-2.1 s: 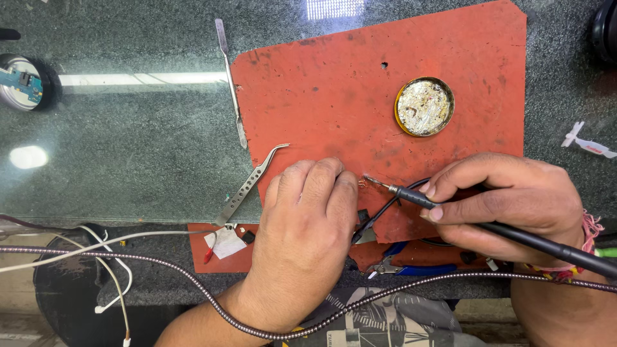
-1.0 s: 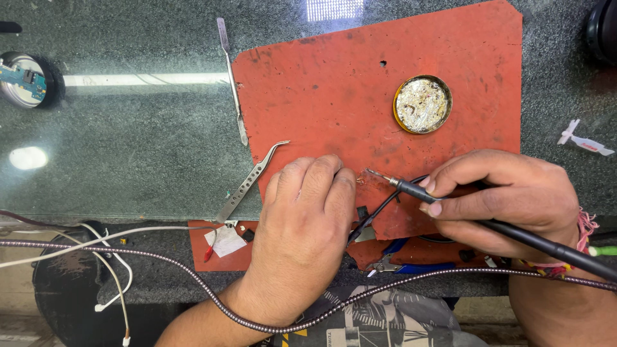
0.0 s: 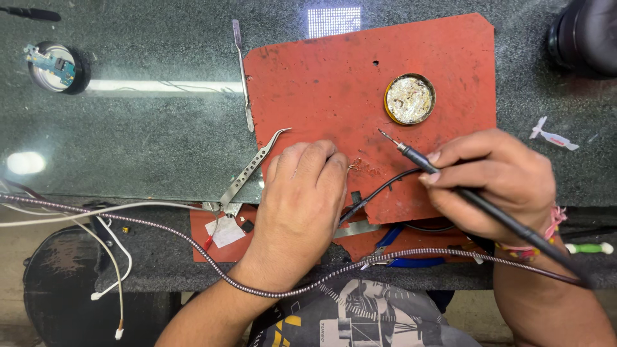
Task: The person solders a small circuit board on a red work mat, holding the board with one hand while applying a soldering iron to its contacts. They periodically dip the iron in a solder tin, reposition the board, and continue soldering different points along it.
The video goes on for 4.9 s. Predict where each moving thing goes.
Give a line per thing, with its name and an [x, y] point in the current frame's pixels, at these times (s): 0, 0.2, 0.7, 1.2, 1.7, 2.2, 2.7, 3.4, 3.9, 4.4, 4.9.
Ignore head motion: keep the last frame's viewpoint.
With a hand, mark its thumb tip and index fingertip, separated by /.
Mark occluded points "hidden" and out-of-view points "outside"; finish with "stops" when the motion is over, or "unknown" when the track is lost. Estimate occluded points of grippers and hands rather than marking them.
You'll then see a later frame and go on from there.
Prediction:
black soldering iron: [469, 196] [472, 212] [452, 227] [482, 231] [477, 236] [481, 240] [492, 232] [491, 236] [490, 234] [495, 231] [496, 226]
narrow circuit board with black cable: [349, 214] [348, 215] [346, 227] [349, 229] [349, 229] hidden hidden hidden hidden hidden hidden
thin wire with stripped copper ends: [351, 168] [350, 167] [351, 168] [352, 167] [363, 170] [385, 171] [397, 168] [400, 171] stops
left hand: [340, 183]/[343, 156] [342, 177]/[343, 159] [344, 179]/[343, 161] [344, 177]/[344, 162] [355, 184]/[355, 166] [367, 190]/[374, 161] [378, 184]/[388, 155] [383, 184]/[391, 157] stops
right hand: [429, 182]/[438, 174] [433, 197]/[442, 190] [442, 230]/[425, 211] [447, 208]/[470, 203] [449, 220]/[466, 216] [445, 228]/[451, 221] [457, 216]/[468, 207] [453, 225]/[464, 211] [453, 224]/[466, 210] [457, 216]/[471, 208] [456, 213]/[470, 204]

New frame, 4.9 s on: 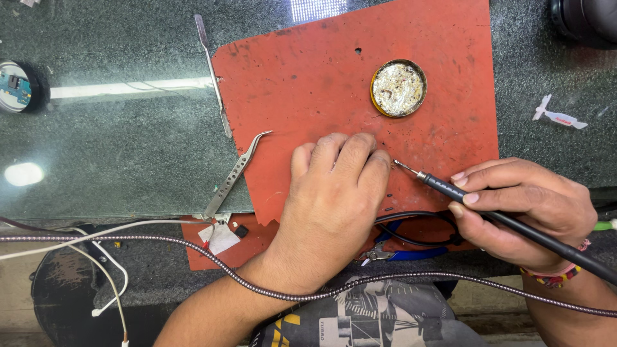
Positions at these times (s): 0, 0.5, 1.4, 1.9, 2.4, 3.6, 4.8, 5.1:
black soldering iron: [498, 217] [497, 219] [492, 223] [490, 224] [489, 224] [489, 224] [503, 221] [484, 199]
thin wire with stripped copper ends: [393, 167] [393, 166] [391, 167] [391, 166] [389, 166] [386, 168] [383, 171] [372, 178]
left hand: [375, 184]/[381, 154] [373, 184]/[380, 154] [374, 184]/[381, 156] [375, 183]/[381, 157] [373, 185]/[378, 157] [372, 186]/[376, 158] [366, 188]/[374, 161] [357, 190]/[360, 169]
right hand: [456, 204]/[470, 195] [452, 205]/[470, 196] [451, 209]/[464, 198] [448, 210]/[465, 200] [449, 207]/[465, 200] [448, 207]/[464, 200] [458, 202]/[478, 193] [432, 234]/[460, 208]

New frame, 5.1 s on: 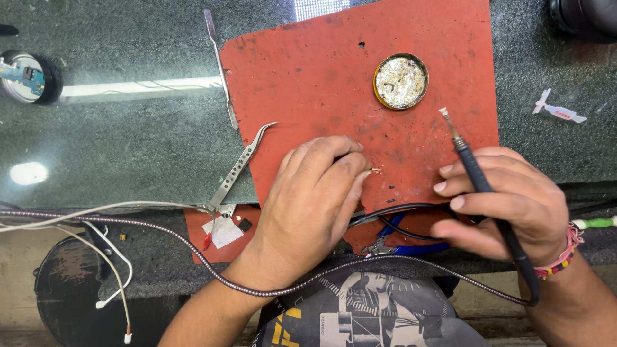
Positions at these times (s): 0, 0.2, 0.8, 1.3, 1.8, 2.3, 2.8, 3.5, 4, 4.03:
black soldering iron: [485, 193] [464, 205] [525, 158] [524, 140] [413, 179] [408, 176] stops
narrow circuit board with black cable: [355, 221] [352, 222] [346, 156] [356, 157] [343, 158] stops
thin wire with stripped copper ends: [375, 171] [368, 180] [340, 204] [337, 190] [337, 186] [334, 179] [333, 175] stops
left hand: [360, 182]/[363, 161] [353, 189]/[356, 172] [321, 216]/[323, 200] [323, 195]/[323, 184] [326, 197]/[325, 181] [322, 191]/[323, 174] [314, 194]/[321, 167] [320, 189]/[325, 162] stops
right hand: [433, 228]/[461, 201] [418, 217]/[441, 210] [459, 153]/[490, 144] [465, 134]/[487, 125] [377, 166]/[388, 164] [372, 166]/[382, 164] stops

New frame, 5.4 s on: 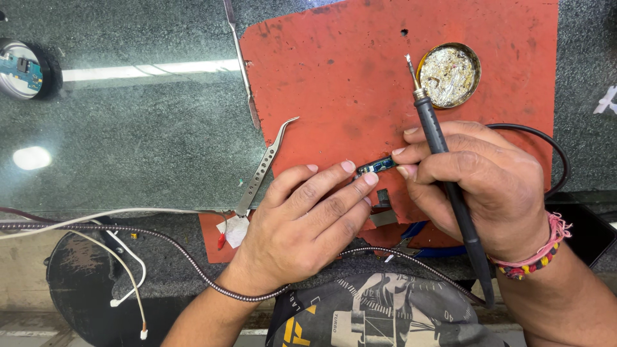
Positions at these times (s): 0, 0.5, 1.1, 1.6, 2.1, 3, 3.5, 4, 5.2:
left hand: [359, 214]/[363, 204] [346, 197]/[350, 172] [352, 193]/[353, 171] [349, 190]/[353, 170] [347, 192]/[354, 170] [350, 190]/[355, 168] stops
right hand: [405, 170]/[421, 170] [403, 169]/[421, 172] [406, 168]/[422, 171] [402, 170]/[421, 170] [402, 171]/[422, 172] [397, 175]/[408, 164] [399, 175]/[412, 168] [403, 170]/[414, 167] [404, 184]/[414, 164]

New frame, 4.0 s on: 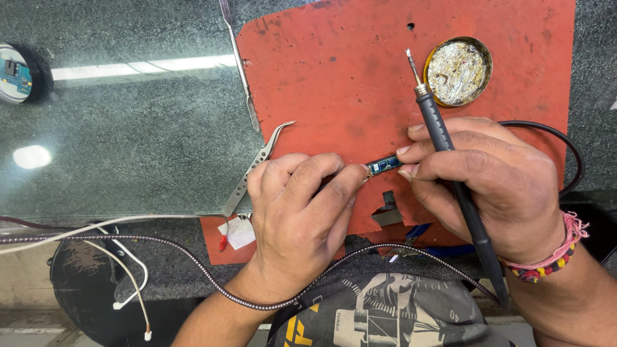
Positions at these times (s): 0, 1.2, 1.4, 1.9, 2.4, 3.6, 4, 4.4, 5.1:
black soldering iron: [457, 181] [465, 182] [489, 183] [486, 161] [474, 163] [457, 178] [457, 179] [449, 186] [460, 173]
narrow circuit board with black cable: [389, 163] [390, 164] [394, 163] [380, 166] [384, 165] [379, 166] stops
thin wire with stripped copper ends: [369, 174] [368, 175] [368, 177] [366, 175] hidden [368, 191] [368, 192] [372, 197] [371, 196]
left hand: [350, 193]/[360, 168] [352, 190]/[361, 167] [350, 190]/[361, 168] [348, 190]/[360, 168] [357, 194]/[359, 170] [356, 198]/[360, 186] [358, 198]/[360, 184] stops
right hand: [409, 171]/[421, 169] [410, 186]/[420, 165] [490, 216]/[434, 156] [534, 179]/[428, 152] [492, 177]/[413, 146] [390, 185]/[396, 156] [384, 202]/[394, 155] [378, 210]/[390, 161] [393, 189]/[399, 157]

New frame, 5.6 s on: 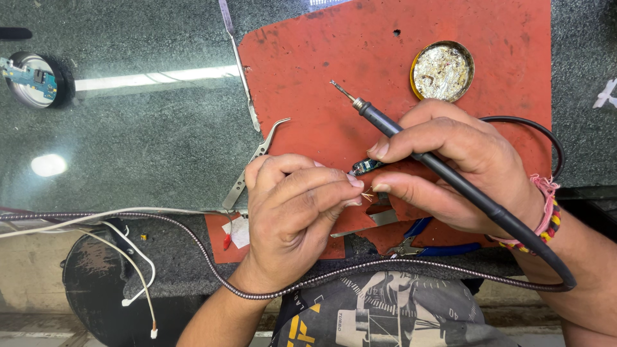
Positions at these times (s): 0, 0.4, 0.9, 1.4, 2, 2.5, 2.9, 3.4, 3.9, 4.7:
black soldering iron: [445, 173] [450, 174] [462, 168] [458, 166] [464, 163] [486, 151] [488, 162] [497, 188] [484, 213] [498, 189]
narrow circuit board with black cable: [370, 166] [371, 166] [376, 161] [378, 162] [379, 162] [385, 159] stops
thin wire with stripped copper ends: [366, 196] [369, 192] [364, 179] [360, 177] [359, 175] stops
left hand: [355, 199]/[360, 188] [358, 196]/[361, 183] [352, 186]/[357, 170] [347, 187]/[354, 172] [346, 186]/[353, 168] stops
right hand: [384, 191]/[385, 155] [385, 185]/[389, 158] [402, 173]/[402, 152] [402, 174]/[402, 150] [420, 164]/[405, 151] [459, 156]/[430, 150] [420, 155]/[434, 144] [426, 185]/[444, 178] [427, 215]/[430, 210] [433, 178]/[450, 171]

